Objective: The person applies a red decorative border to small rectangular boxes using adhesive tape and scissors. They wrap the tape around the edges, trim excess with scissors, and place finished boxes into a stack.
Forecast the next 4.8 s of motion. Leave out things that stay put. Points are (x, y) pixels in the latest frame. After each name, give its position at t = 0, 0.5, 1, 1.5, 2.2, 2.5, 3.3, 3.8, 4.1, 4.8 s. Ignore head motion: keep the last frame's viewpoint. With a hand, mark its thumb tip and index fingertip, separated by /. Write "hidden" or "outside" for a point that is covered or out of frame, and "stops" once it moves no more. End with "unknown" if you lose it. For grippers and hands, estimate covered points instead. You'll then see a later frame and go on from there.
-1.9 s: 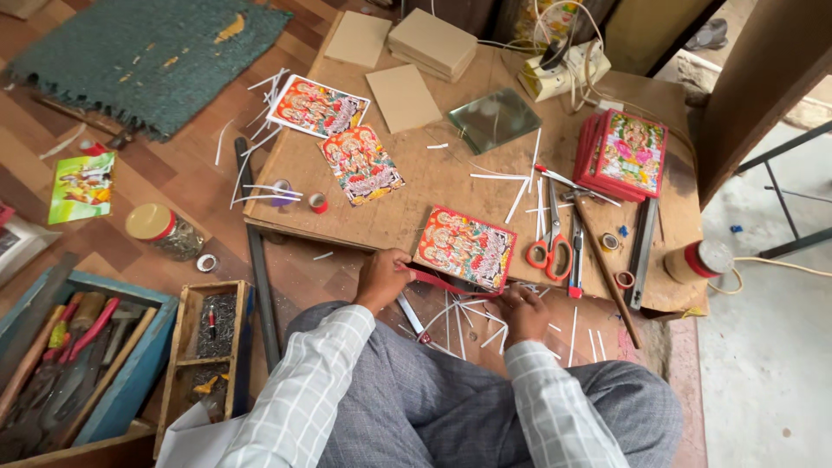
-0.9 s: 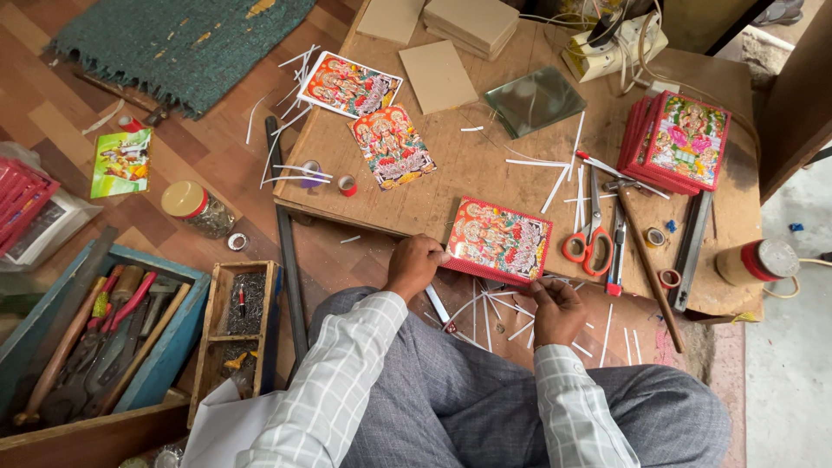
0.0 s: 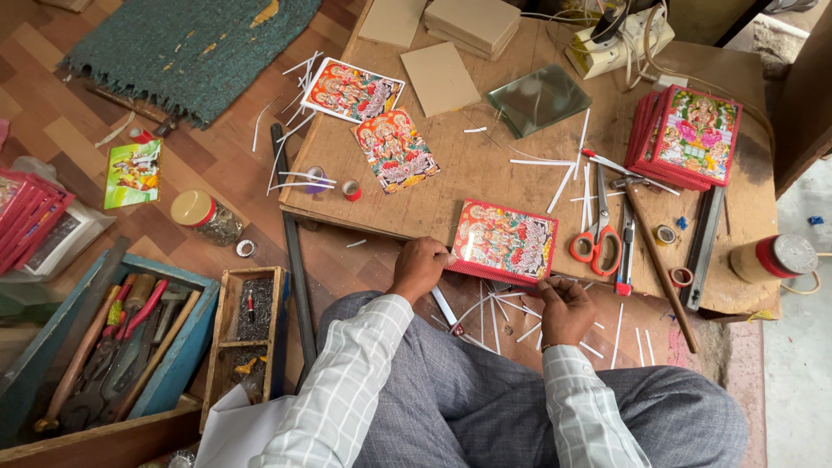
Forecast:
red-bordered deity picture box: (503, 242) (504, 242) (509, 244) (497, 193) (520, 226) (522, 229) (503, 229) (504, 226) (488, 222) (491, 216)
left hand: (459, 255)/(449, 256) (462, 259)/(458, 261) (464, 264)/(466, 267) (456, 234)/(448, 239) (520, 212)/(512, 212) (521, 209)/(510, 212) (513, 198)/(505, 205) (500, 215)/(505, 204) (468, 205)/(470, 197) (462, 190)/(455, 184)
right hand: (542, 279)/(549, 277) (552, 267)/(553, 264) (470, 254)/(469, 255) (534, 240)/(542, 228) (535, 230)/(543, 220) (544, 217)/(543, 221) (521, 235)/(513, 208) (527, 222)/(515, 211) (524, 219)/(518, 212) (545, 226)/(539, 210)

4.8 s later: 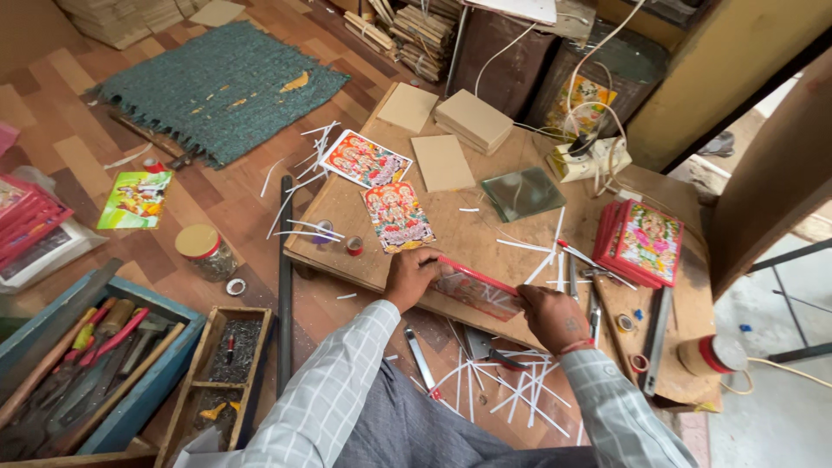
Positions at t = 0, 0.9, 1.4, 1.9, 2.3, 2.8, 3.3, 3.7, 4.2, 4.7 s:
red-bordered deity picture box: (476, 290) (478, 303) (476, 304) (477, 306) (477, 306) (477, 306) (477, 306) (477, 306) (474, 308) (481, 304)
left hand: (453, 264)/(447, 257) (481, 401)/(478, 378) (442, 346)/(427, 349) (441, 343)/(429, 328) (444, 340)/(437, 337) (445, 335)/(436, 336) (446, 335)/(436, 335) (446, 335)/(436, 336) (447, 338)/(438, 339) (449, 336)/(446, 340)
right hand: (522, 306)/(518, 291) (494, 329)/(490, 332) (496, 327)/(490, 329) (512, 337)/(503, 337) (495, 352)/(501, 340) (500, 347)/(501, 346) (500, 347)/(502, 346) (500, 349)/(503, 347) (508, 343)/(508, 341) (459, 326)/(481, 335)

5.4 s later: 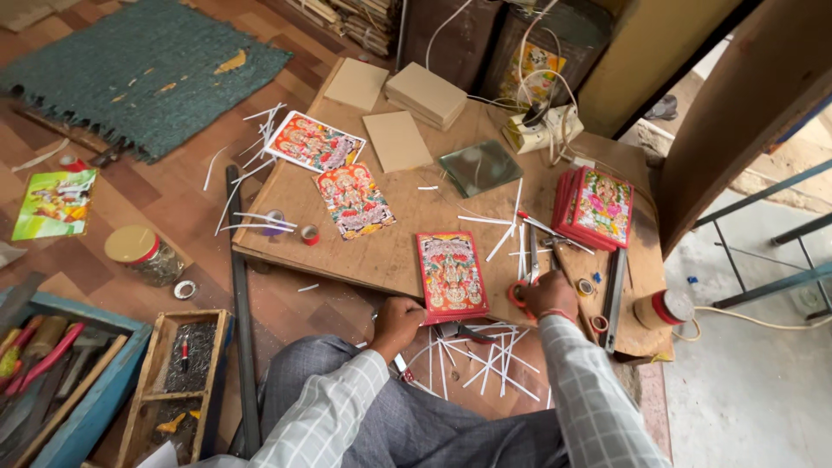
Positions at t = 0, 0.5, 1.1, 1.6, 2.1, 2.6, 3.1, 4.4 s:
red tape roll: hidden hidden hidden hidden (410, 304) (388, 282) (366, 260) (366, 260)
orange-handled scissors: (532, 274) (464, 388) (435, 383) (435, 380) (436, 387) (533, 292) (537, 301) (537, 301)
left hand: (430, 307)/(426, 309) (428, 304)/(419, 313) (425, 303)/(420, 316) (423, 302)/(419, 316) (417, 290)/(417, 299) (389, 265)/(375, 237) (399, 271)/(401, 269) (443, 249)/(443, 252)
right hand: (515, 279)/(542, 274) (479, 391)/(452, 385) (434, 388)/(422, 381) (434, 393)/(430, 385) (432, 400)/(426, 389) (525, 308)/(542, 302) (439, 299)/(429, 299) (492, 260)/(488, 259)

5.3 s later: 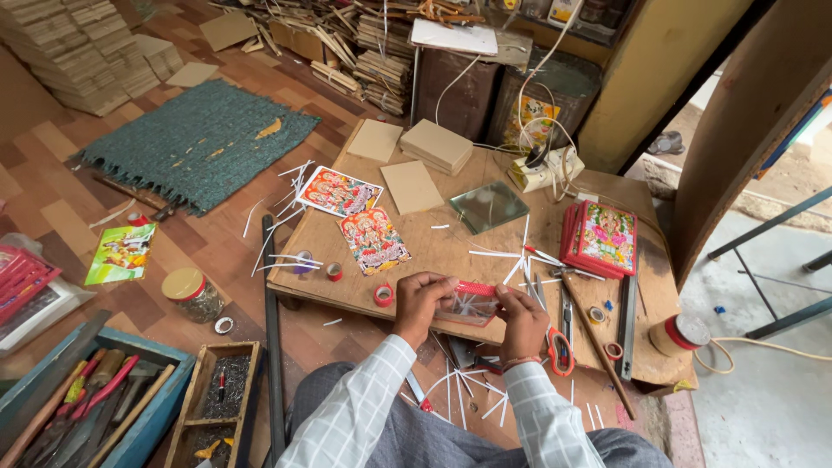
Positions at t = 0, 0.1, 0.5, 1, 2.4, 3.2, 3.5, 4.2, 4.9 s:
red and black utility knife: (567, 319) (567, 319) (567, 319) (567, 319) (595, 306) (551, 336) (501, 324) (496, 322) (483, 321)
right hand: (502, 288)/(499, 288) (503, 293)/(513, 289) (464, 306)/(458, 285) (500, 310)/(492, 292) (602, 290)/(585, 290) (553, 334)/(559, 318) (503, 350)/(509, 314) (499, 347)/(499, 309) (478, 347)/(493, 312)

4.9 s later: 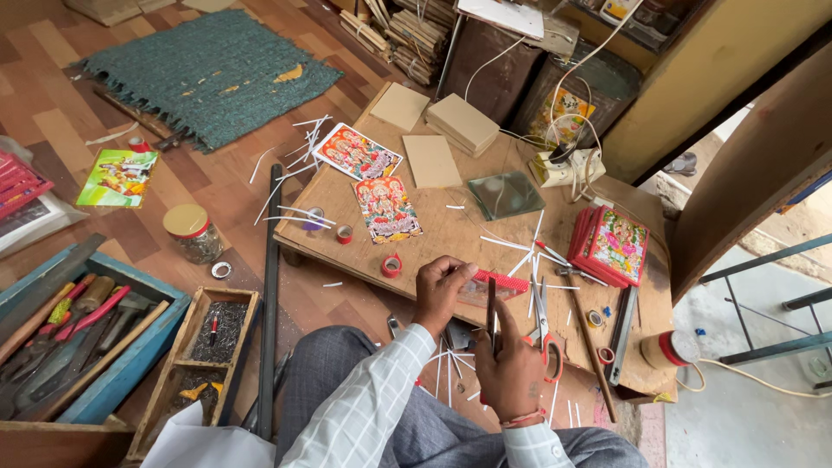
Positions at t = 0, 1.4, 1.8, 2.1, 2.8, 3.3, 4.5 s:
red and black utility knife: (491, 309) (567, 311) (568, 330) stops
left hand: (472, 266)/(469, 275) (467, 264)/(464, 273) (463, 264)/(463, 271) (470, 270)/(466, 273) (471, 262)/(466, 265) (471, 278)/(478, 266) (472, 261)/(473, 257)
right hand: (480, 334)/(501, 301) (555, 315)/(569, 308) (506, 281)/(496, 280) (507, 280)/(502, 277) (497, 290)/(497, 273) (489, 280)/(495, 270) (458, 306)/(467, 305)

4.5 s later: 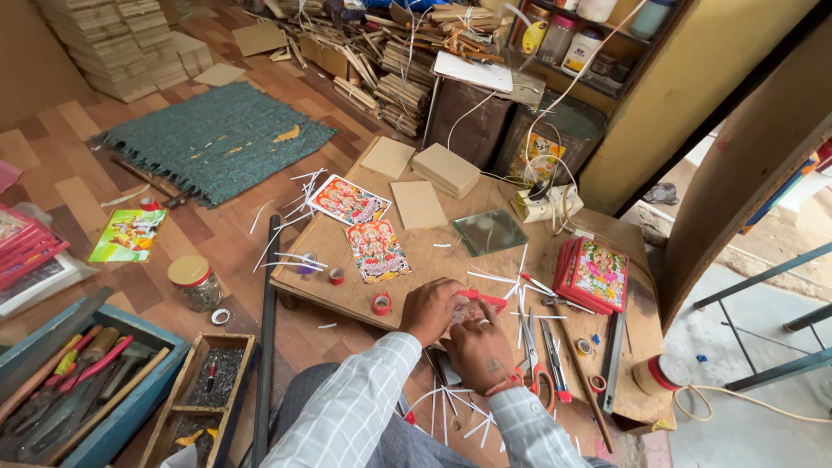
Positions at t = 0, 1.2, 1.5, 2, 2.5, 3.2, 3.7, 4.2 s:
red-bordered deity picture box: (473, 311) (471, 315) (467, 316) (470, 318) (469, 316) (472, 316) (468, 320) (482, 362)
left hand: (459, 298)/(459, 294) (448, 301)/(467, 274) (448, 304)/(460, 279) (450, 304)/(470, 294) (456, 301)/(467, 293) (463, 292)/(460, 297) (462, 298)/(459, 293) (474, 293)/(469, 305)
right hand: (448, 343)/(457, 341) (484, 315)/(497, 289) (478, 309)/(480, 296) (478, 312)/(479, 299) (480, 300)/(493, 289) (503, 302)/(491, 293) (509, 301)/(498, 299) (539, 350)/(510, 342)

